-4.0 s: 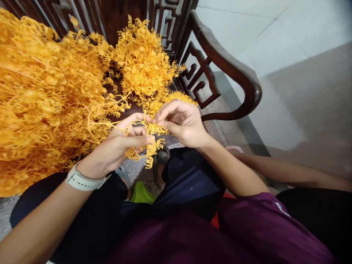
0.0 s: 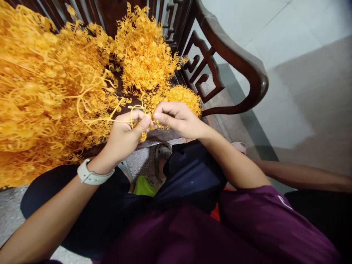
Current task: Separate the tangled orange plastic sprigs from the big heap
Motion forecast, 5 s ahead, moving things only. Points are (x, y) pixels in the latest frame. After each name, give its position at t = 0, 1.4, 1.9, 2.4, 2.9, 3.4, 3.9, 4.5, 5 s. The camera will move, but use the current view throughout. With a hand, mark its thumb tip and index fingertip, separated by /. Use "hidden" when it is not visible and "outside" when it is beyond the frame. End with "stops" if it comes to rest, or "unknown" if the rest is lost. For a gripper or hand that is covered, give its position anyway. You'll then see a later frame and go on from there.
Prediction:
orange branching plastic sprig: (121, 120) (121, 112) (106, 111) (105, 112) (117, 111) (139, 108) (143, 115) (117, 119) (111, 114)
left hand: (157, 117)/(150, 129) (141, 102)/(147, 112) (124, 88)/(143, 101) (125, 95)/(143, 100) (141, 108)/(148, 116) (149, 114)/(149, 116) (148, 108)/(155, 106) (154, 109)/(151, 125) unknown
right hand: (151, 121)/(156, 126) (190, 90)/(189, 88) (150, 123)/(164, 131) (155, 113)/(154, 115) (149, 110)/(161, 111) (172, 91)/(176, 90) (161, 117)/(158, 113) (164, 90)/(168, 100) (203, 65)/(205, 77)

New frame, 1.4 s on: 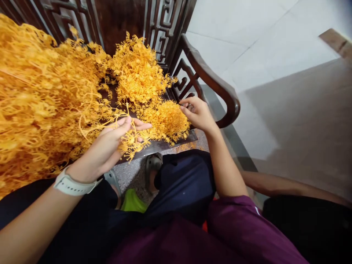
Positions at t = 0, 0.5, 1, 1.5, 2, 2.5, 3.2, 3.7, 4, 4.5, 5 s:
orange branching plastic sprig: (117, 126) (102, 125) (100, 125) (112, 124) (133, 122) (137, 129) (113, 134) (108, 129) (104, 126) (114, 126) (111, 128)
left hand: (136, 118)/(141, 126) (122, 105)/(138, 117) (122, 111)/(138, 115) (136, 122)/(142, 129) (143, 128)/(143, 130) (143, 124)/(149, 122) (148, 126)/(144, 139) unknown
right hand: (179, 107)/(178, 106) (144, 137)/(156, 144) (148, 128)/(147, 129) (143, 125)/(153, 125) (164, 109)/(167, 108) (154, 133)/(151, 128) (157, 109)/(160, 116) (190, 89)/(191, 98) (176, 107)/(179, 105) unknown

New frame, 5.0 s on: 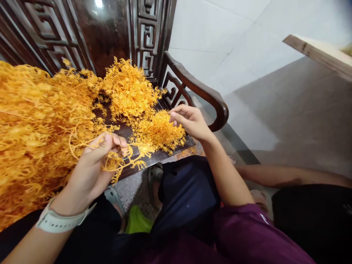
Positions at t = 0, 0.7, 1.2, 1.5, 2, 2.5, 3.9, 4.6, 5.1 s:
orange branching plastic sprig: (102, 148) (99, 158) (101, 159) (104, 157) (104, 158) (109, 153) (100, 152) (109, 145) (131, 141)
left hand: (117, 132)/(118, 143) (134, 154)/(136, 164) (137, 160)/(132, 175) (140, 156)/(134, 172) (140, 163)/(130, 181) (143, 152)/(132, 168) (129, 148)/(125, 162) (122, 135)/(131, 137) (139, 149)/(144, 136)
right hand: (170, 114)/(170, 116) (151, 120)/(154, 129) (141, 135)/(141, 143) (136, 140)/(141, 139) (146, 125)/(145, 129) (135, 137)/(138, 137) (187, 123)/(184, 124) (140, 135)/(142, 130) (156, 112)/(159, 116)

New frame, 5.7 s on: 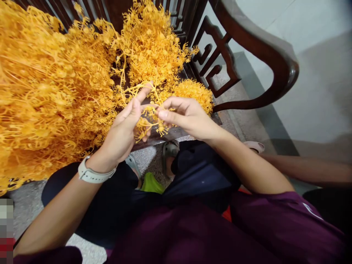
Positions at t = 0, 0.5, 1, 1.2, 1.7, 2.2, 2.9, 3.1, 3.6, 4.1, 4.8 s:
orange branching plastic sprig: (140, 103) (125, 103) (129, 104) (130, 105) (130, 105) (143, 109) (146, 111) (138, 106) (144, 107) (147, 111) (145, 119)
left hand: (144, 95)/(155, 84) (129, 86)/(140, 85) (138, 94)/(149, 104) (141, 94)/(150, 100) (141, 94)/(149, 100) (156, 109)/(154, 128) (161, 115)/(170, 106) (149, 112)/(160, 104) (155, 111)/(161, 95) (146, 105)/(158, 102) (174, 125)/(154, 131)
right hand: (156, 118)/(160, 117) (161, 128)/(158, 126) (160, 129)/(163, 128) (161, 123)/(166, 124) (157, 132)/(161, 130) (154, 120)/(155, 118) (158, 112)/(165, 110) (193, 76)/(200, 80) (157, 117)/(157, 126) (143, 129)/(154, 135) (156, 107)/(164, 118)

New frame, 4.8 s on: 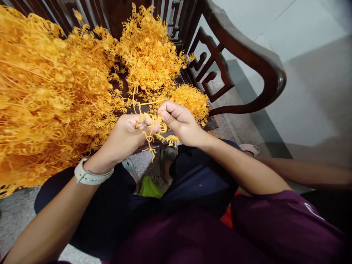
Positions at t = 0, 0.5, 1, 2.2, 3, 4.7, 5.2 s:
orange branching plastic sprig: (144, 123) (129, 115) (141, 115) (148, 129) (136, 124) (137, 115) (138, 115)
left hand: (173, 130)/(153, 135) (144, 111)/(137, 125) (155, 118)/(146, 129) (166, 132)/(155, 145) (161, 122)/(157, 129) (151, 120)/(150, 122) (153, 121)/(152, 123)
right hand: (155, 112)/(162, 122) (194, 77)/(199, 86) (157, 123)/(154, 117) (162, 91)/(171, 101) (159, 108)/(167, 119) (200, 85)/(202, 84) (206, 72)/(205, 77)

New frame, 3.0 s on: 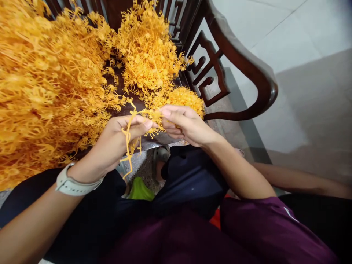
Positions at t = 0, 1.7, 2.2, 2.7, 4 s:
orange branching plastic sprig: (131, 126) (132, 115) (133, 115) (127, 120) (140, 127)
left hand: (158, 125)/(154, 132) (147, 122)/(146, 124) (149, 123)/(148, 125) (151, 119)/(151, 123) (160, 133)/(151, 138)
right hand: (158, 110)/(165, 122) (197, 88)/(199, 87) (204, 75)/(202, 81) unknown

